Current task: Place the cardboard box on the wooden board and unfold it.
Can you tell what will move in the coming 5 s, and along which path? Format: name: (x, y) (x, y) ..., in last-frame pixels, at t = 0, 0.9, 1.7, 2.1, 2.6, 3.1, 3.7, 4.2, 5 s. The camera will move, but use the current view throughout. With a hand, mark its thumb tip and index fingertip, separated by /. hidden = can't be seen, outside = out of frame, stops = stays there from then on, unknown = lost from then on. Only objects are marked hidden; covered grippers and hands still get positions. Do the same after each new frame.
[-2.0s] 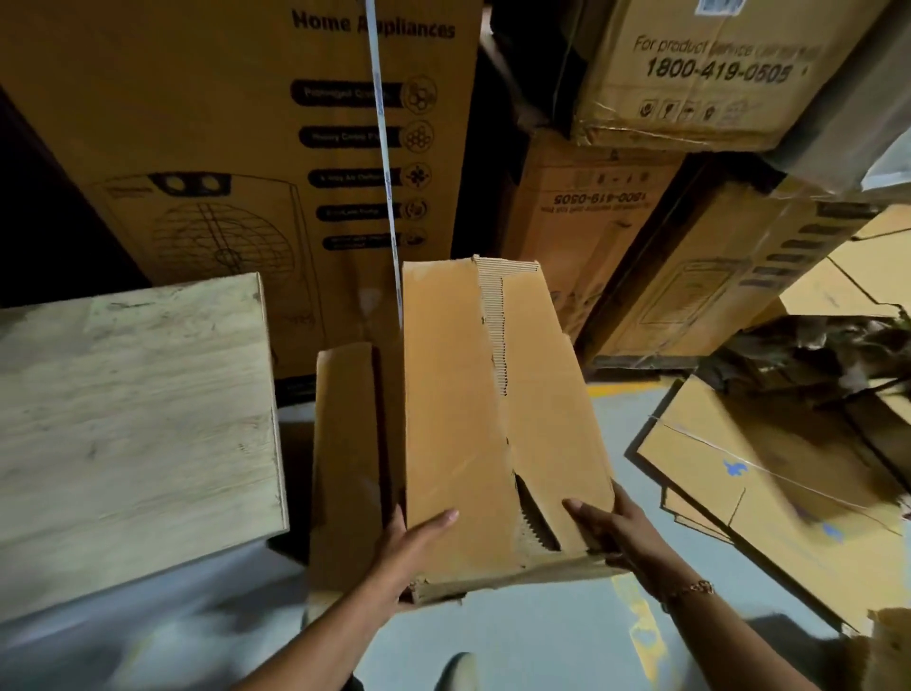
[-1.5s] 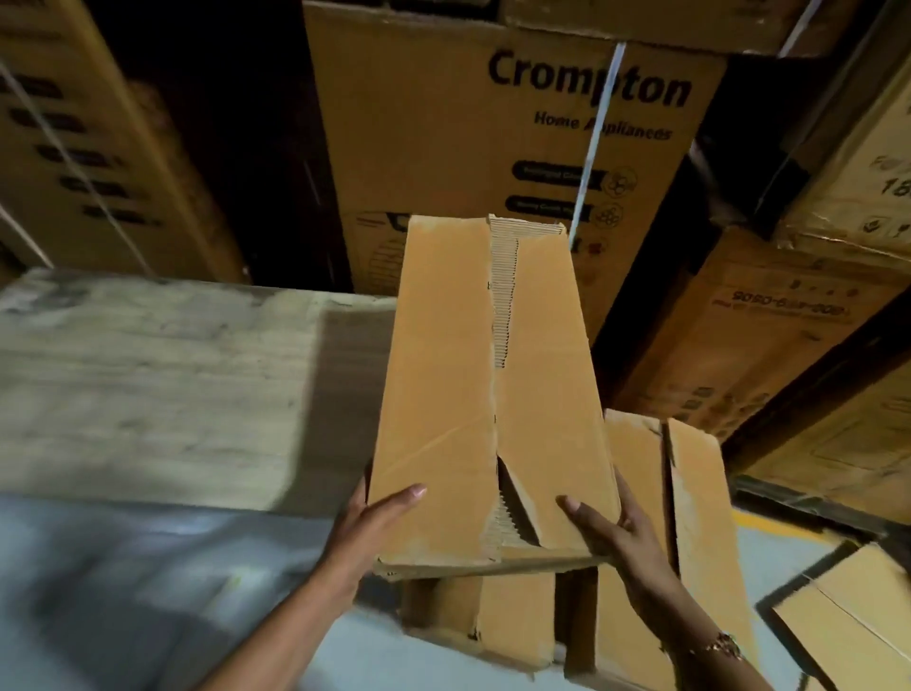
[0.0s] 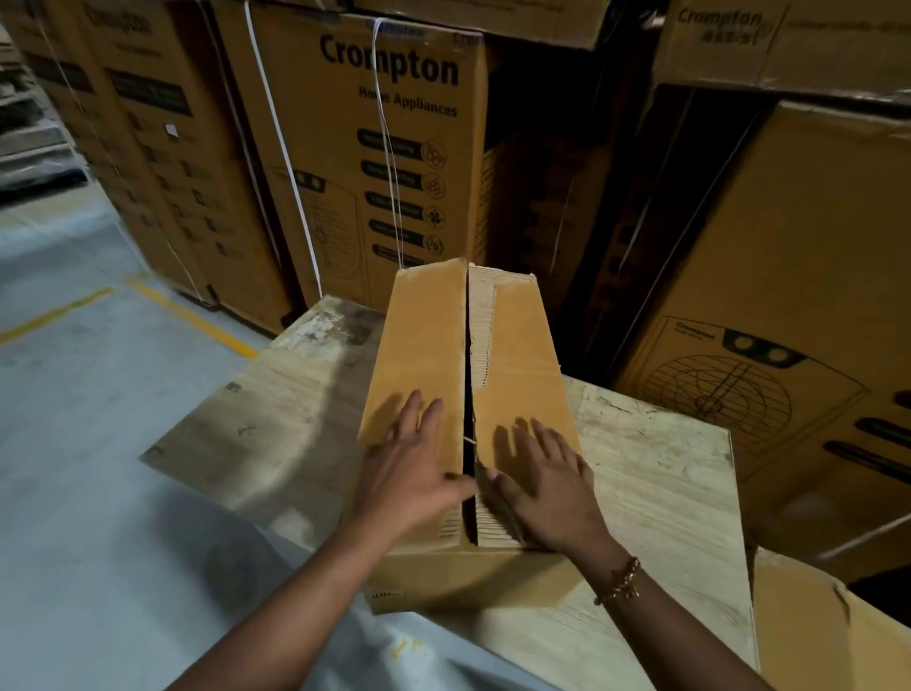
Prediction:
brown cardboard box with a long torn strip: (467, 427) (453, 438) (478, 453) (476, 439) (460, 412) (468, 408) (471, 387) (477, 379) (501, 456)
left hand: (480, 479)/(440, 395) (402, 477)/(365, 425) (398, 554)/(399, 514) (415, 573)/(387, 488) (417, 468)/(364, 402) (400, 373)/(374, 329) (401, 372)/(381, 324) (403, 371)/(385, 318) (399, 547)/(388, 506)
right hand: (491, 467)/(518, 418) (572, 480)/(580, 498) (619, 500)/(607, 497) (543, 585)/(582, 471) (542, 472)/(581, 427) (485, 340)/(511, 315) (512, 301)/(516, 281) (528, 323)/(543, 279) (614, 564)/(611, 502)

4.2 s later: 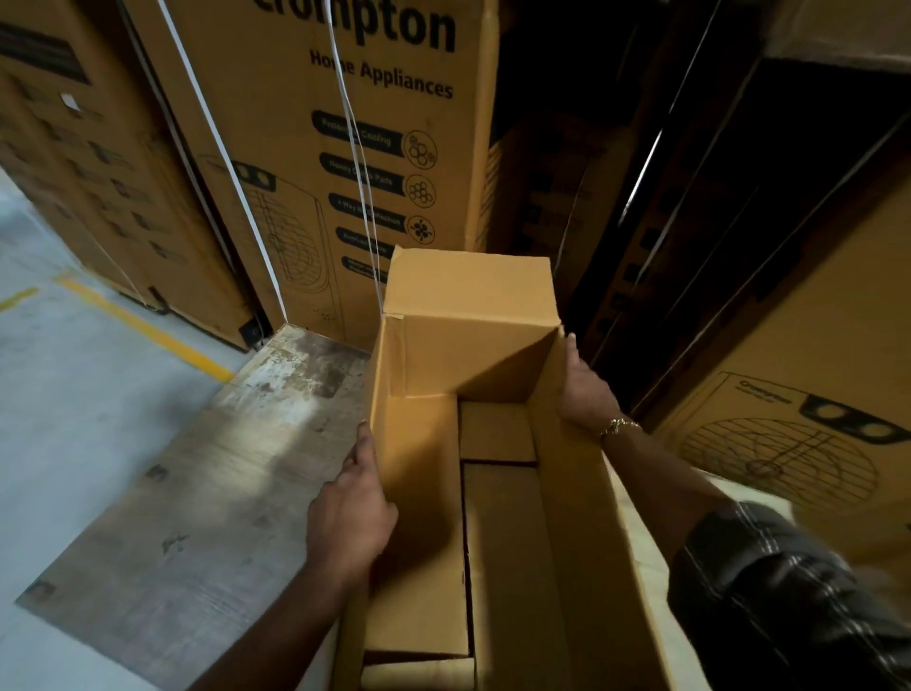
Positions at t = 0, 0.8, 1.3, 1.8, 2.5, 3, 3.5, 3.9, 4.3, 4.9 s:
brown cardboard box with a long torn strip: (491, 492) (549, 687) outside (453, 654) (430, 684) (407, 648) (426, 632) (433, 665) outside outside
left hand: (386, 492)/(357, 414) outside outside outside/(394, 687) (267, 625)/(319, 663) (235, 630)/(243, 576) outside/(428, 605) outside/(419, 634) outside outside
right hand: (554, 392)/(572, 331) outside outside outside outside outside/(368, 689) outside/(516, 671) outside/(507, 688) outside outside

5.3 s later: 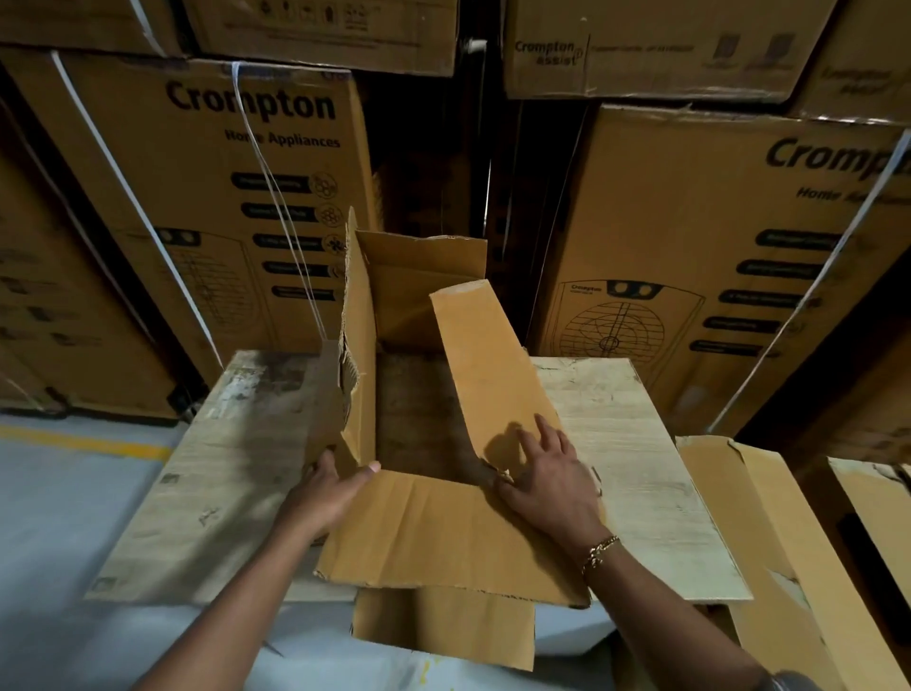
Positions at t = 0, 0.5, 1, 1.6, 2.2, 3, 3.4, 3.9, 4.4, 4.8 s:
brown cardboard box with a long torn strip: (448, 435) (454, 418) (420, 393) (407, 420) (434, 442) (382, 535) (371, 574) (370, 568) (392, 546) (392, 546)
left hand: (376, 459)/(325, 449) (365, 432)/(368, 471) (302, 338)/(318, 396) (487, 459)/(477, 439) (337, 534)/(332, 448) outside/(341, 645) outside outside outside (209, 669)/outside
right hand: (489, 479)/(518, 428) (564, 434)/(556, 435) (542, 394)/(523, 413) (602, 442)/(597, 442) (567, 470)/(604, 418) outside/(510, 658) outside outside outside outside

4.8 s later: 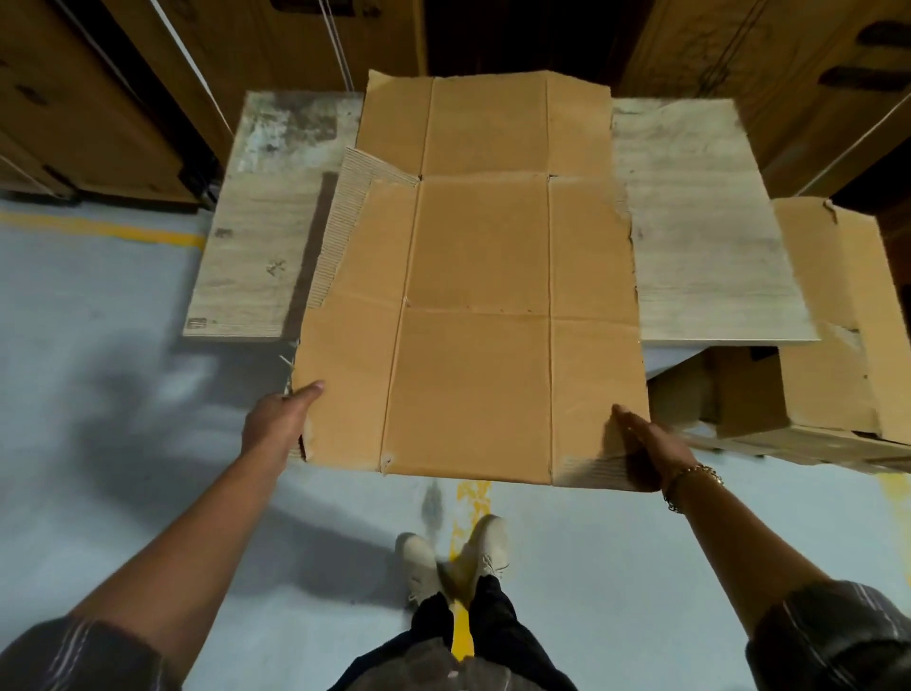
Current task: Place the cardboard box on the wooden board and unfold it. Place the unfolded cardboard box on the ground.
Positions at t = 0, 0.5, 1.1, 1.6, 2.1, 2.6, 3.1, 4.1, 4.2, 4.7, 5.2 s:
brown cardboard box with a long torn strip: (477, 285) (445, 304) (60, 313) outside outside (81, 275) (171, 326) (143, 300) stops
left hand: (322, 379)/(305, 404) (298, 378)/(288, 412) outside outside outside outside (89, 356)/(85, 362) outside outside (129, 180)/(167, 143) (504, 252)/(529, 224)
right hand: (612, 411)/(622, 431) (590, 397)/(601, 388) (212, 371)/(254, 368) (91, 302)/(130, 309) (60, 288)/(102, 293) (138, 301)/(163, 300) (219, 361)/(234, 359) (25, 295)/(95, 290) outside/(81, 266) (244, 292)/(303, 279) (567, 365)/(616, 359)

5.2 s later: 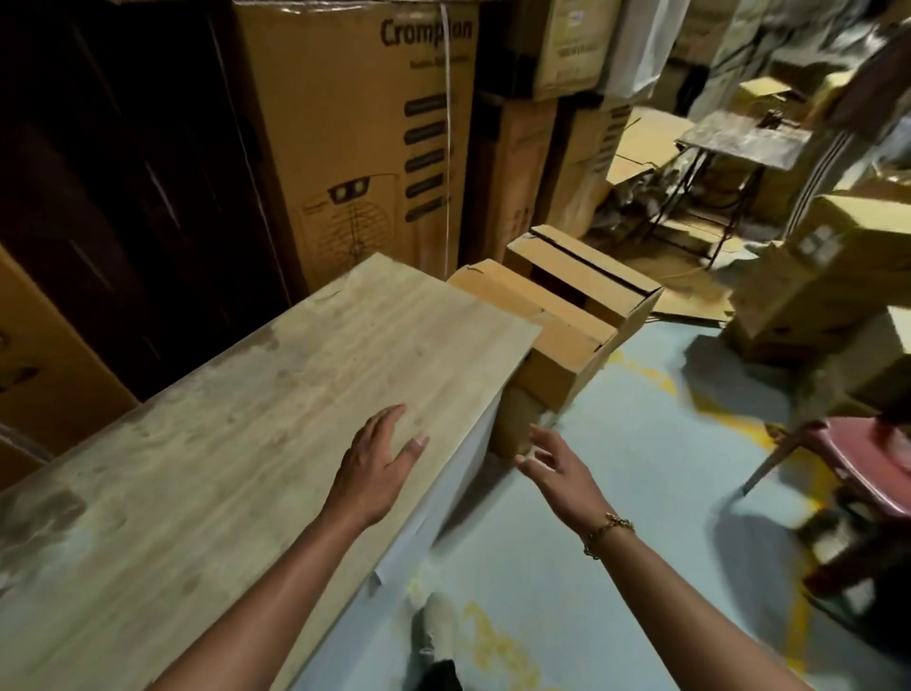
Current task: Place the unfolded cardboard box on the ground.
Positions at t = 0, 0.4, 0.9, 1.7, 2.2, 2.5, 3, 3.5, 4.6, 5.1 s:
brown cardboard box with a small torn patch: (548, 331) (548, 331) (548, 331) (535, 309) (540, 288) (555, 227) (499, 214) (380, 316) (388, 343) (355, 369)
left hand: (422, 433)/(405, 405) (519, 322)/(508, 312) (573, 283)/(557, 284) (560, 320)/(535, 350) (568, 308)/(543, 329) (589, 244)/(554, 269) (557, 250)/(527, 263) (444, 348)/(405, 381) (436, 476)/(397, 489) (397, 399)/(342, 415)
right hand: (517, 455)/(527, 426) (579, 352)/(581, 341) (627, 290)/(621, 288) (590, 308)/(589, 307) (592, 288)/(587, 290) (617, 224)/(599, 228) (579, 213)/(545, 212) (468, 286)/(433, 292) (472, 270)/(450, 233) (432, 312)/(423, 330)

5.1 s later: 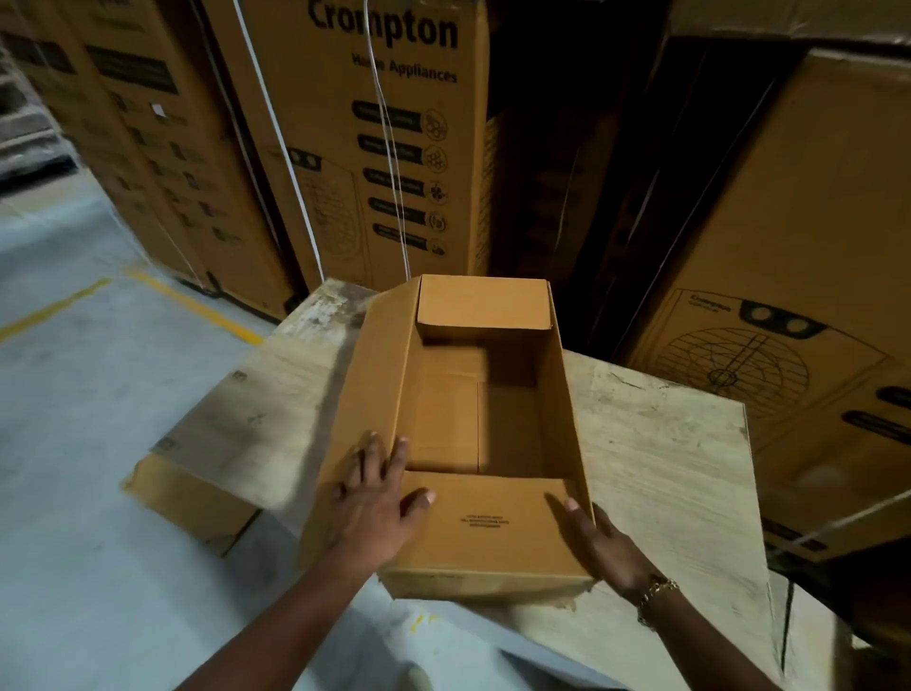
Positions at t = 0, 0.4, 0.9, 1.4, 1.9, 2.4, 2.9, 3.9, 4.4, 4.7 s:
brown cardboard box with a small torn patch: (477, 435) (475, 430) (476, 476) (455, 460) (464, 428) (468, 375) (476, 398) (457, 478) (592, 497) (508, 456)
left hand: (431, 488)/(400, 439) (408, 415)/(412, 438) (407, 633)/(384, 497) (386, 614)/(366, 506) (412, 386)/(384, 347) (400, 385)/(389, 342) (398, 384)/(396, 341) (360, 542)/(361, 513) (471, 546)/(478, 528) (414, 512)/(417, 510)
right hand: (566, 489)/(579, 497) (610, 488)/(599, 498) (540, 632)/(574, 504) (503, 563)/(553, 499) (520, 386)/(558, 348) (532, 249)/(558, 239) (518, 301)/(526, 288) (557, 588)/(564, 536) (697, 635)/(722, 580) (455, 507)/(494, 489)

